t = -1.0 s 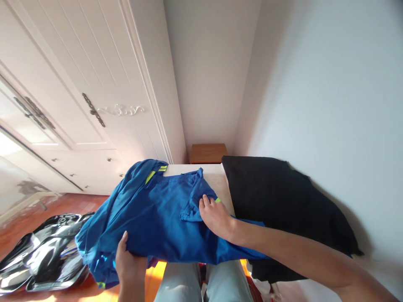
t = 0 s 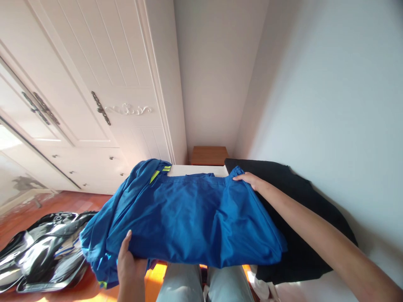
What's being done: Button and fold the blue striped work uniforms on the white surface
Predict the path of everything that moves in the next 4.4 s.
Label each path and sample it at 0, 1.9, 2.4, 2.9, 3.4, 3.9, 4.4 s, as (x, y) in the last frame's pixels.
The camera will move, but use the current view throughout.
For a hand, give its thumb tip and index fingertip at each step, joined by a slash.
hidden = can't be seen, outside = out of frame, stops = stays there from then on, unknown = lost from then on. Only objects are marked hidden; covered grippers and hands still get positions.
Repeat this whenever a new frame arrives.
folded blue work garment: (201, 221) (282, 216) (281, 221) (284, 216) (282, 217) (266, 200) (266, 200)
left hand: (134, 230)/(131, 227) (237, 145)/(237, 149) (231, 148)/(229, 150) (248, 162)/(246, 156) (263, 184)/(262, 172) (274, 234)/(277, 207) (277, 233)/(282, 221)
right hand: (232, 176)/(232, 179) (356, 253)/(351, 249) unknown

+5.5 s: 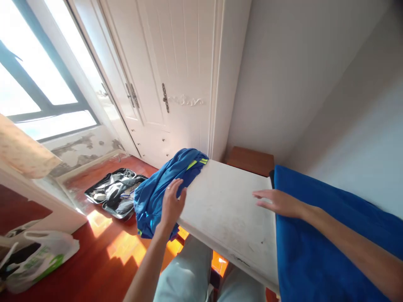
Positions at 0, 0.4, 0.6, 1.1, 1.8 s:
blue striped work jacket: (161, 189) (163, 194) (158, 195) (162, 202) (151, 199)
left hand: (186, 189)/(185, 181) (154, 184)/(154, 182) (150, 182)/(155, 182) (162, 188)/(162, 181) (144, 177)/(152, 184)
right hand: (257, 201)/(251, 195) (185, 189)/(182, 185) (171, 171)/(174, 167) (171, 165)/(181, 165) (177, 145)/(181, 146)

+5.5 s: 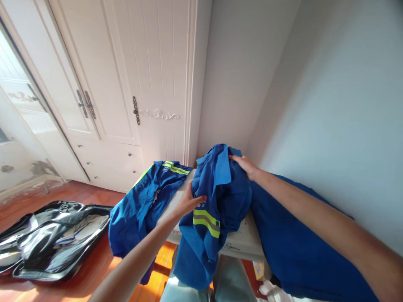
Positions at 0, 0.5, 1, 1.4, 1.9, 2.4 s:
blue striped work jacket: (214, 206) (214, 209) (206, 210) (208, 214) (204, 214) (211, 224)
left hand: (207, 195)/(198, 179) (217, 211)/(202, 190) (178, 207)/(177, 206) (181, 216)/(179, 211) (182, 226)/(173, 214) (174, 242)/(154, 223)
right hand: (231, 150)/(231, 153) (227, 200)/(223, 182) (242, 243)/(233, 218) (248, 221)/(237, 213) (220, 195)/(209, 186) (269, 228)/(251, 219)

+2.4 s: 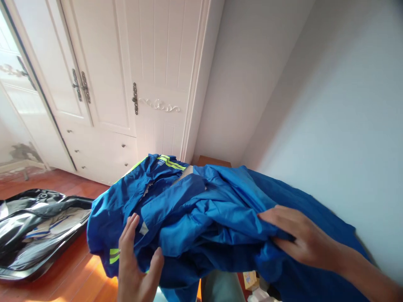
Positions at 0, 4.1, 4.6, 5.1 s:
blue striped work jacket: (208, 222) hidden (215, 227) (227, 233)

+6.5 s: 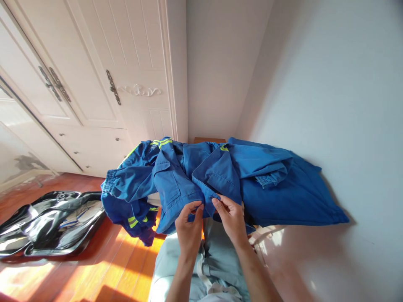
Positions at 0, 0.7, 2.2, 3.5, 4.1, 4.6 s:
left hand: (202, 205)/(200, 203) (196, 217)/(193, 212) (184, 189)/(184, 188) (195, 194)/(197, 188) (196, 195)/(199, 189) (197, 196)/(201, 188)
right hand: (214, 199)/(210, 195) (228, 205)/(227, 209) (198, 189)/(198, 180) (207, 191)/(206, 197) (203, 196)/(200, 191) (204, 195)/(201, 189)

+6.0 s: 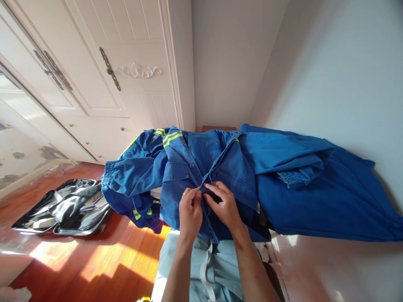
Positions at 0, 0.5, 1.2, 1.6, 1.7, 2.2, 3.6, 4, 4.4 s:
left hand: (199, 191)/(206, 192) (197, 192)/(203, 193) (197, 193)/(203, 192) (196, 193)/(202, 192) (197, 192)/(200, 190) (198, 191)/(197, 188) (199, 187)/(189, 193) stops

